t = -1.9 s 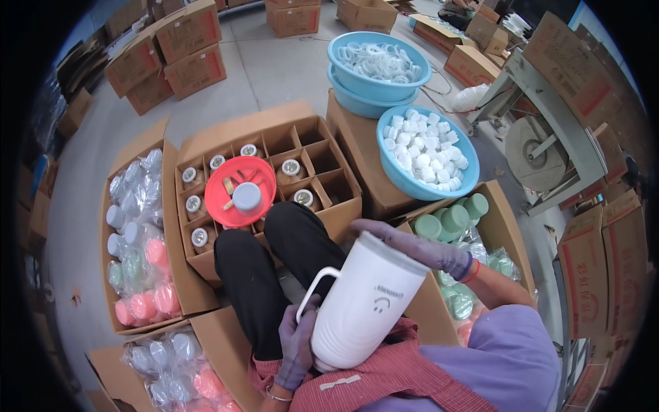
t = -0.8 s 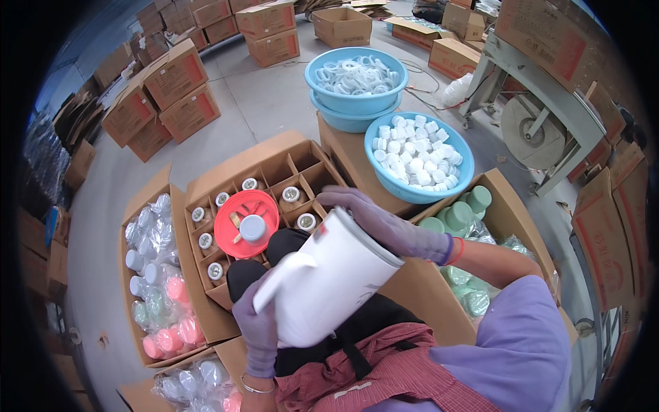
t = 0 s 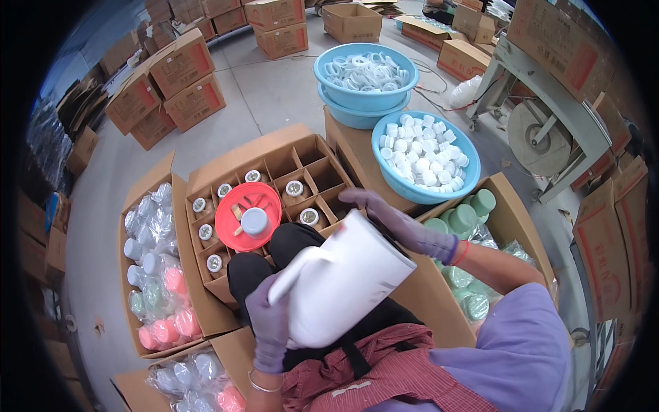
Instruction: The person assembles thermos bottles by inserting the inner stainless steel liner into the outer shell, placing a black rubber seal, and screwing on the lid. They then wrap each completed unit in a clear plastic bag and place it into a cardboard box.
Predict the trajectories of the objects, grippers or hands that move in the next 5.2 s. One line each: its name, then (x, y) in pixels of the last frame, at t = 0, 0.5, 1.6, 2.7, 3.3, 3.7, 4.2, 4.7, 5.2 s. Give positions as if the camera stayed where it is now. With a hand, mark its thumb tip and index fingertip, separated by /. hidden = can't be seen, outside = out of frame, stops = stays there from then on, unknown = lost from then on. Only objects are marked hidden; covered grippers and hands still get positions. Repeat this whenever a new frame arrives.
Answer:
white thermos with smiley face: (345, 281) (328, 305) (339, 365) (235, 280) (203, 291) (198, 300) (187, 278) (327, 317) (315, 328)
gray thermos base lid: (387, 237) (332, 258) (344, 352) hidden hidden hidden hidden hidden hidden
gray cup cap: (254, 221) (254, 221) (254, 221) (254, 221) (254, 221) (247, 221) (225, 230) (274, 262) (281, 298)
white stopper: hidden hidden hidden (313, 244) (237, 235) (224, 250) hidden hidden hidden
left hand: (297, 289)/(301, 275) (285, 313)/(291, 301) (300, 340)/(321, 314) (242, 320)/(243, 314) (214, 321)/(215, 317) (206, 327)/(206, 324) (195, 309)/(199, 304) (291, 348)/(307, 333) (163, 246)/(160, 241)
right hand: (364, 220)/(344, 208) (356, 247)/(343, 234) (348, 340)/(345, 325) (316, 256)/(307, 218) (223, 241)/(223, 229) (238, 239)/(225, 211) (227, 247)/(214, 203) (257, 263)/(243, 257) (266, 286)/(256, 296)

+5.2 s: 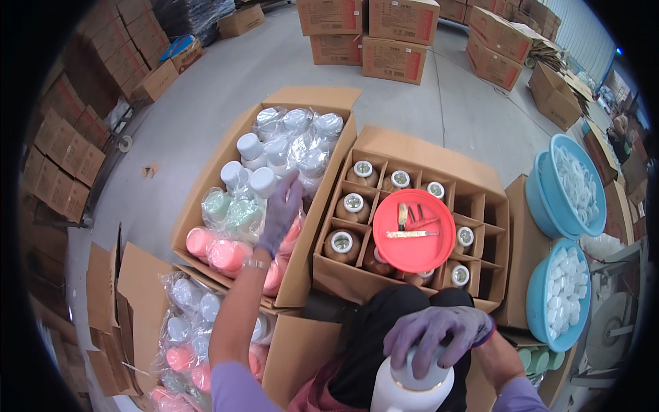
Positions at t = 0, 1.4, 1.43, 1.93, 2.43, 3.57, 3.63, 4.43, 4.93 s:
white thermos with smiley face: (410, 393) (413, 387) (413, 387) (395, 388) (424, 397) (539, 392) stops
gray cup cap: (420, 365) (429, 330) (429, 330) (406, 323) (421, 344) (548, 394) stops
clear plastic bag: (293, 170) (387, 229) (393, 237) (393, 316) (410, 391) (548, 394) stops
mint green thermos shell: (546, 360) (546, 360) (546, 360) (546, 360) (546, 360) (546, 360) (542, 359) (566, 327) (389, 287)
mint green cup cap: (555, 357) (555, 357) (555, 357) (555, 357) (555, 357) (555, 357) (552, 357) (598, 341) (506, 411)
left hand: (297, 185)/(292, 174) (363, 249)/(343, 222) (356, 256)/(348, 231) outside/(363, 407) outside (436, 408)/(438, 397) (437, 409)/(439, 397) (507, 316)/(522, 307) (342, 232)/(363, 218)
right hand: (441, 366)/(427, 372) (442, 247)/(453, 244) (452, 253)/(464, 251) outside outside/(453, 392) (552, 364)/(550, 361) (535, 366)/(537, 363) (554, 398)/(570, 373) outside/(537, 386)

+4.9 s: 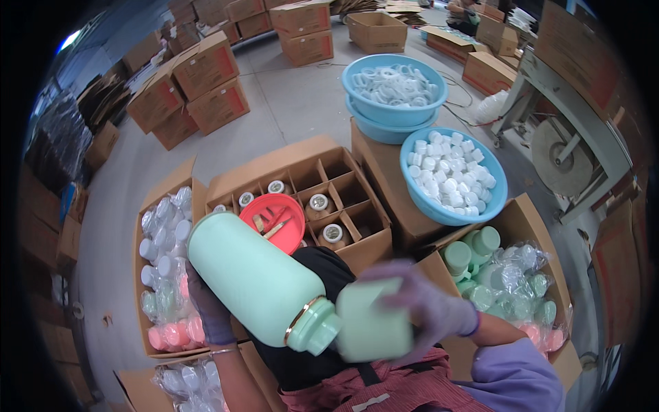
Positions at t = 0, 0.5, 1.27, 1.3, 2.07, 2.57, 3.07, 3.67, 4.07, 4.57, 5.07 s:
mint green thermos shell: (257, 278) (320, 331) (316, 316) (317, 315) (317, 332) (317, 332) (317, 332) (317, 332) (317, 332) (317, 332) (341, 337)
mint green cup cap: (373, 319) (290, 231) (283, 232) stops
green base lid with black center: (209, 229) (296, 302) (285, 293) (286, 292) (248, 258) (263, 235) (262, 219) (218, 251) (229, 294) (294, 288) (324, 294)
shiny silver liner: (319, 205) (319, 205) (319, 205) (319, 205) (319, 205) (319, 205) (318, 199) (275, 236) (289, 300) hidden hidden
left hand: (193, 261)/(204, 244) (257, 299)/(279, 300) (226, 313)/(251, 292) (232, 305)/(258, 288) (251, 257)/(251, 249) (244, 225)/(247, 220) (244, 227)/(251, 214) (275, 257)/(253, 230) (218, 309)/(234, 286) (276, 310)/(284, 285) (278, 299)/(291, 278)
right hand: (381, 336)/(375, 278) (289, 242)/(283, 222) (322, 266)/(311, 245) (317, 274)/(303, 253) (253, 273)/(234, 253) (266, 227)/(268, 212) (323, 206)/(318, 179) (298, 240)/(282, 194) (305, 306)/(287, 289) (320, 246)/(306, 247) (345, 276)/(330, 286)

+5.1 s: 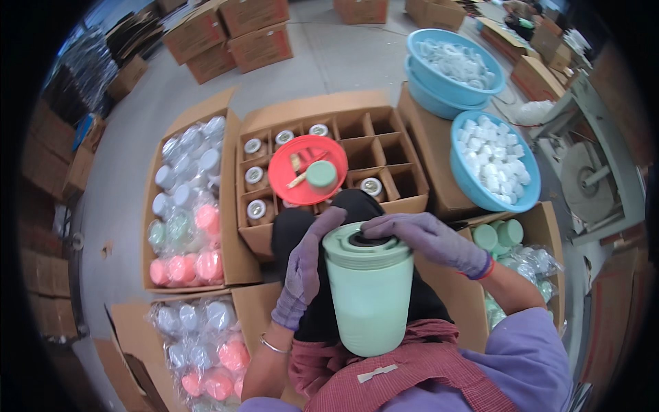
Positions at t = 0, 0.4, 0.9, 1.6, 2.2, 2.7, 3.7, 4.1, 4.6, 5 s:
mint green thermos shell: (370, 294) (417, 301) (393, 331) (399, 272) (404, 262) (391, 313) (260, 220) (205, 227) (221, 209) (226, 239)
mint green cup cap: (321, 176) (321, 176) (321, 176) (321, 176) (321, 176) (321, 176) (317, 172) (315, 171) (279, 173) (314, 149)
green base lid with black center: (369, 243) (452, 250) (435, 305) (462, 244) (452, 225) (408, 284) hidden hidden hidden hidden
white stopper: hidden hidden hidden hidden hidden hidden (344, 180) (245, 181) hidden hidden
left hand: (319, 242)/(332, 222) (365, 305)/(370, 298) (352, 294)/(361, 292) (352, 263)/(362, 244) (345, 266)/(347, 253) (348, 319)/(356, 276) (261, 270)/(265, 266) (213, 267)/(218, 262) (227, 255)/(232, 248) (240, 276)/(242, 256)
right hand: (399, 227)/(376, 237) (445, 245)/(426, 226) (433, 328)/(394, 287) (452, 197)/(425, 197) (443, 209)/(428, 190) (409, 288)/(420, 277) (338, 185)/(355, 188) (303, 170)/(310, 141) (281, 197)/(277, 146) (319, 137)/(296, 128)

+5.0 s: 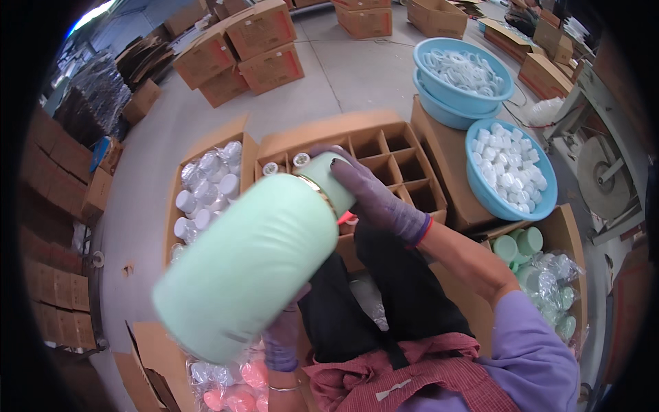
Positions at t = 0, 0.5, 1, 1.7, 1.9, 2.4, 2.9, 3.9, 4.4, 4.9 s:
mint green thermos shell: (249, 266) (282, 253) (361, 303) (372, 322) (372, 322) (372, 322) (372, 322) (372, 322) (372, 322) (382, 325)
mint green cup cap: (329, 181) (375, 239) (354, 224) (338, 254) (338, 254) (338, 254) (338, 254) (338, 254) (338, 254) (355, 266)
clear plastic bag: hidden hidden hidden (446, 232) (428, 202) (347, 153) (280, 129) (296, 254) (296, 266) (373, 296)
crumpled bunch of clear plastic bags: hidden hidden (440, 248) (444, 247) (442, 224) (451, 222) (446, 218) stops
left hand: (264, 298)/(266, 278) (290, 305)/(286, 321) (315, 323)/(324, 312) (272, 221)/(278, 204) (326, 204)/(330, 192) (318, 167)/(320, 156) (263, 162)/(261, 147) (299, 288)/(302, 280) (312, 300)/(320, 299) (319, 346)/(318, 329)
right hand: (334, 165)/(313, 156) (394, 287)/(389, 253) (342, 200)/(331, 199) (439, 222)/(441, 225) (425, 174)/(427, 178) (444, 195)/(435, 183) (337, 199)/(329, 185) (412, 231)/(409, 229) (372, 207)/(370, 198) (439, 369)/(433, 362)

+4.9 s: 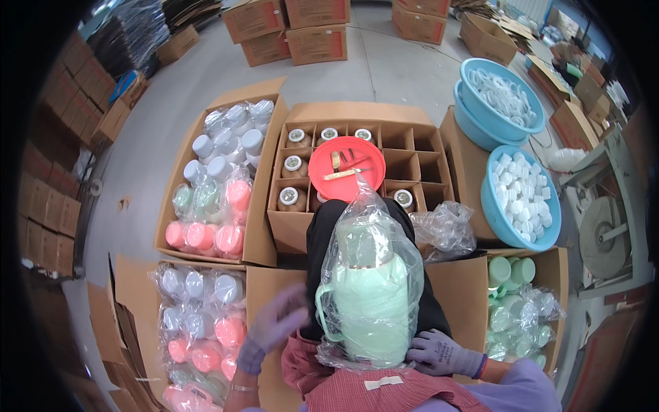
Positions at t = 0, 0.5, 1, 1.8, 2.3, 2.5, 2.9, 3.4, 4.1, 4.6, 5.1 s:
mint green thermos shell: (371, 309) (248, 242) (233, 158) (243, 168) stops
mint green cup cap: (364, 242) (283, 200) (205, 140) (242, 159) stops
clear plastic bag: (369, 278) (254, 247) (226, 154) (242, 163) stops
white thermos shell: (228, 176) (228, 176) (228, 176) (228, 176) (228, 176) (225, 178) (215, 161) (359, 168) (391, 278) (385, 271) (377, 267)
gray cup cap: (218, 167) (218, 167) (219, 169) (221, 173) (244, 135) (321, 141) (357, 169) (364, 169) (380, 170) stops
left hand: (306, 314)/(309, 297) (242, 285)/(251, 271) (224, 175)/(223, 172) (229, 180)/(217, 160) (239, 148)/(224, 120) (224, 170)/(214, 161) (204, 162)/(196, 146) (274, 216)/(291, 213) (350, 244)/(355, 217) (334, 222)/(348, 209) (310, 222)/(324, 211)
right hand: (412, 368)/(408, 359) (316, 253)/(296, 233) (279, 171)/(272, 145) (260, 180)/(251, 162) (241, 132)/(240, 138) (319, 156)/(318, 143) (341, 181)/(340, 155) (399, 119)/(394, 120) (375, 267)/(363, 240) (393, 228)/(383, 214) (405, 229)/(400, 205)

